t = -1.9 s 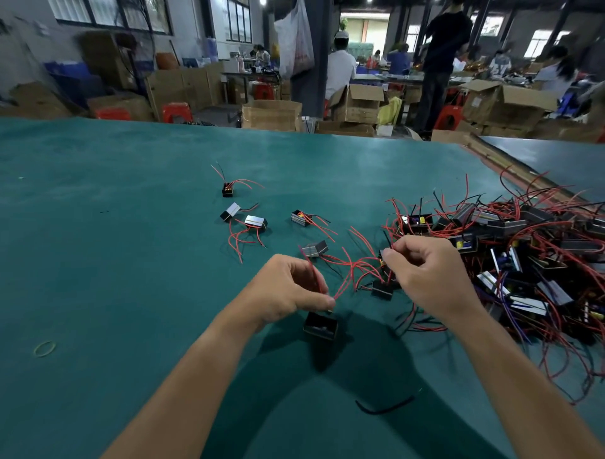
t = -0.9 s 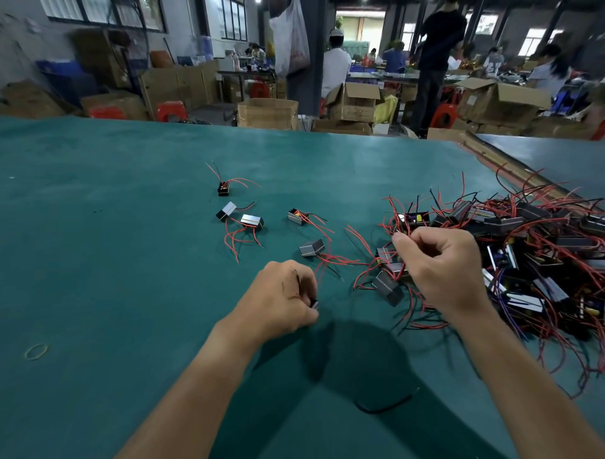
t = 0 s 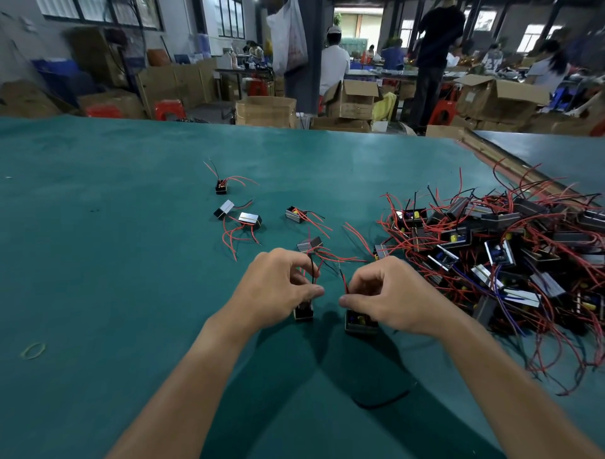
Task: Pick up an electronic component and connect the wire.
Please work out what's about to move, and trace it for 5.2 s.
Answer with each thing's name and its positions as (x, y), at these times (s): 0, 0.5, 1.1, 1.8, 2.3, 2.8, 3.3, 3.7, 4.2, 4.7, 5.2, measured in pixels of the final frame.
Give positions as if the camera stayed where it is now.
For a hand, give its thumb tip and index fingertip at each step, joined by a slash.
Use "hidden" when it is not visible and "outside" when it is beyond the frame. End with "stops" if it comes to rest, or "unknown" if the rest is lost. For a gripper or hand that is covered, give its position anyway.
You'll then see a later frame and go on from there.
small black electronic module with red and black wires: (303, 311) (307, 317) (310, 320) (311, 321) (310, 319) (310, 323) (309, 322) (309, 321) (305, 325) (306, 327) (302, 330)
small black electronic module with red and black wires: (361, 323) (361, 316) stops
left hand: (323, 291)/(316, 282) (320, 294)/(324, 279) (321, 291)/(314, 292) (324, 293)/(326, 286) (324, 284)/(324, 283) (333, 280)/(327, 288) (331, 273)/(332, 274) (334, 266)/(341, 272) (338, 274)/(343, 270) (344, 279)/(353, 276) (334, 286)/(344, 284)
right hand: (337, 300)/(355, 306) (344, 287)/(352, 267) (348, 281)/(358, 285) (354, 281)/(348, 285) (358, 269)/(350, 281) (343, 286)/(336, 298) (345, 274)/(350, 288) (339, 280)/(342, 292) (355, 264)/(352, 273) (345, 272)/(345, 267) (340, 274)/(340, 276)

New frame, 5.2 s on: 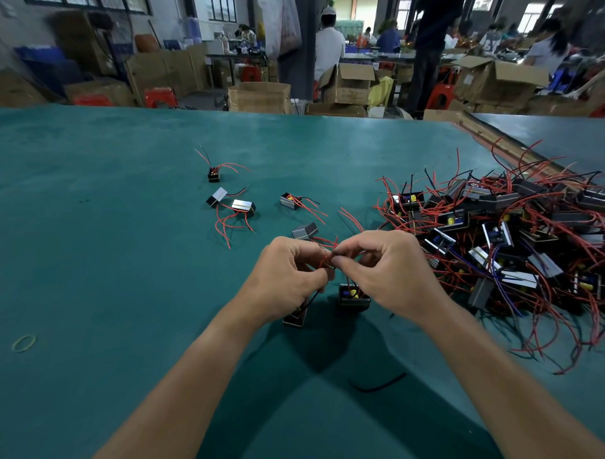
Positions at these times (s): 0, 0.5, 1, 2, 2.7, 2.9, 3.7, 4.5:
left hand: (328, 271)/(338, 269) (334, 276)/(338, 271) (330, 279)/(342, 259) (344, 266)/(341, 264) (341, 275)/(347, 272) (340, 272)/(345, 274) (332, 266)/(336, 269) (340, 272)/(347, 274)
right hand: (333, 258)/(334, 261) (338, 257)/(341, 262) (344, 249)/(346, 257) (345, 257)/(337, 259) (347, 272)/(351, 271) (344, 275)/(351, 275) (344, 267)/(352, 278) (350, 279)/(364, 288)

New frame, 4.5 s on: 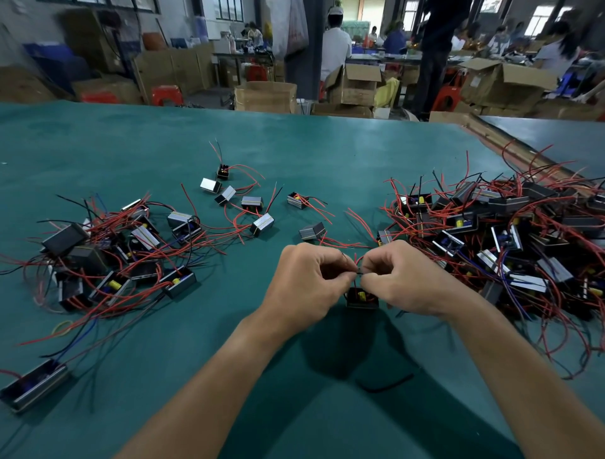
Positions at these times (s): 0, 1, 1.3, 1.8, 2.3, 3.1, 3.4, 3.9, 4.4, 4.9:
small black electronic module with red and black wires: (362, 298) (363, 298) (363, 298) (363, 299) (363, 298) (363, 300) (360, 301) (361, 303) (360, 311) (359, 310)
left hand: (350, 273)/(357, 275) (344, 267)/(347, 259) (348, 272)/(347, 265) (349, 278)/(351, 268) (343, 265)/(345, 268) (352, 272)/(352, 272) (348, 275)/(347, 275) (344, 278)/(348, 277) (345, 266)/(348, 269) (351, 268)/(356, 265)
right hand: (360, 279)/(374, 288) (357, 263)/(362, 273) (356, 263)/(361, 271) (356, 267)/(362, 277) (359, 264)/(364, 274) (351, 272)/(355, 277) (346, 272)/(353, 279) (352, 269)/(359, 275) (360, 263)/(357, 270) (361, 277)/(360, 277)

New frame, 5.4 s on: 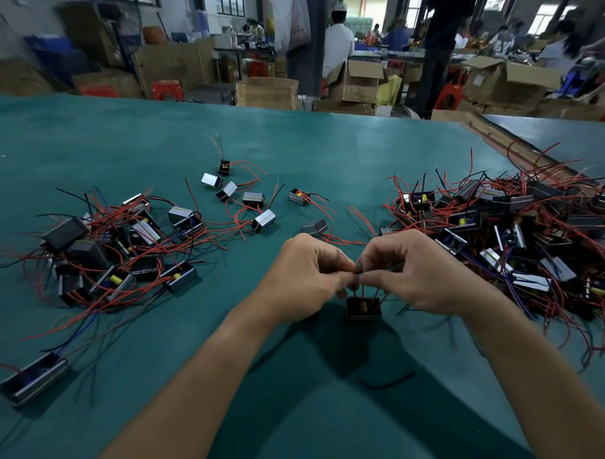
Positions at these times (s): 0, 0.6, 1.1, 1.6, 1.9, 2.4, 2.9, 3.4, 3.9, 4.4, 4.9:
left hand: (348, 275)/(356, 274) (345, 267)/(350, 272) (357, 271)/(361, 269) (346, 269)/(347, 271) (348, 263)/(349, 265) (332, 266)/(336, 262) (335, 257)/(339, 245) (338, 256)/(333, 251) (338, 263)/(348, 259) (343, 267)/(355, 260) (359, 272)/(361, 272)
right hand: (356, 278)/(368, 280) (354, 262)/(358, 274) (357, 267)/(360, 276) (352, 261)/(353, 265) (364, 253)/(355, 253) (345, 276)/(333, 275) (342, 268)/(340, 275) (347, 257)/(344, 257) (347, 258)/(349, 254) (353, 250)/(357, 261) (359, 254)/(360, 258)

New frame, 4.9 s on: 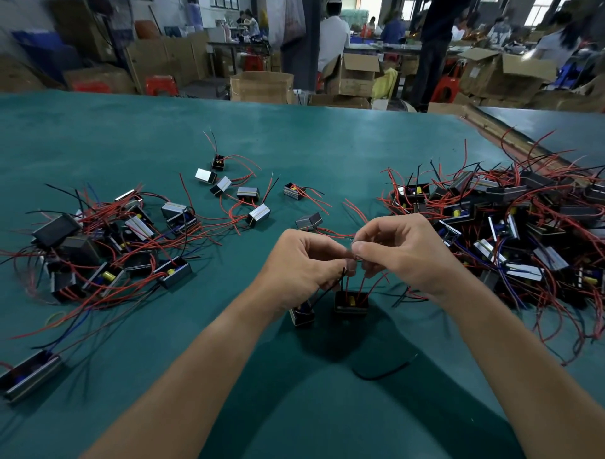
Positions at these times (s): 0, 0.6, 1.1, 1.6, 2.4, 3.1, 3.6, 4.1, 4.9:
left hand: (352, 264)/(354, 265) (354, 282)/(357, 278) (345, 281)/(353, 279) (346, 282)/(354, 280) (346, 272)/(346, 274) (340, 264)/(338, 265) (343, 263)/(340, 266) (346, 265)/(347, 270) (341, 263)/(341, 264)
right hand: (352, 247)/(353, 251) (352, 260)/(358, 264) (359, 270)/(343, 259) (356, 272)/(341, 265) (348, 270)/(352, 275) (341, 265)/(343, 259) (343, 251)/(351, 254) (350, 266)/(358, 275) (347, 258)/(349, 257)

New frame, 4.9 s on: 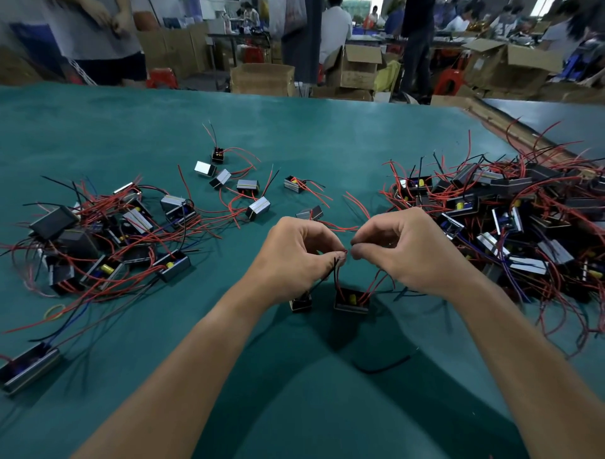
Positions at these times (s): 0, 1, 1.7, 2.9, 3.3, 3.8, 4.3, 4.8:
left hand: (344, 255)/(343, 257) (348, 259)/(347, 260) (336, 250)/(339, 248) (347, 262)/(349, 260) (347, 264)/(349, 264) (346, 258)/(348, 261) (338, 242)/(337, 251) (319, 296)/(315, 259)
right hand: (349, 251)/(352, 250) (347, 240)/(361, 257) (342, 257)/(341, 260) (351, 257)/(352, 258) (352, 254)/(349, 251) (354, 243)/(348, 243) (335, 311)/(328, 226) (340, 311)/(328, 222)

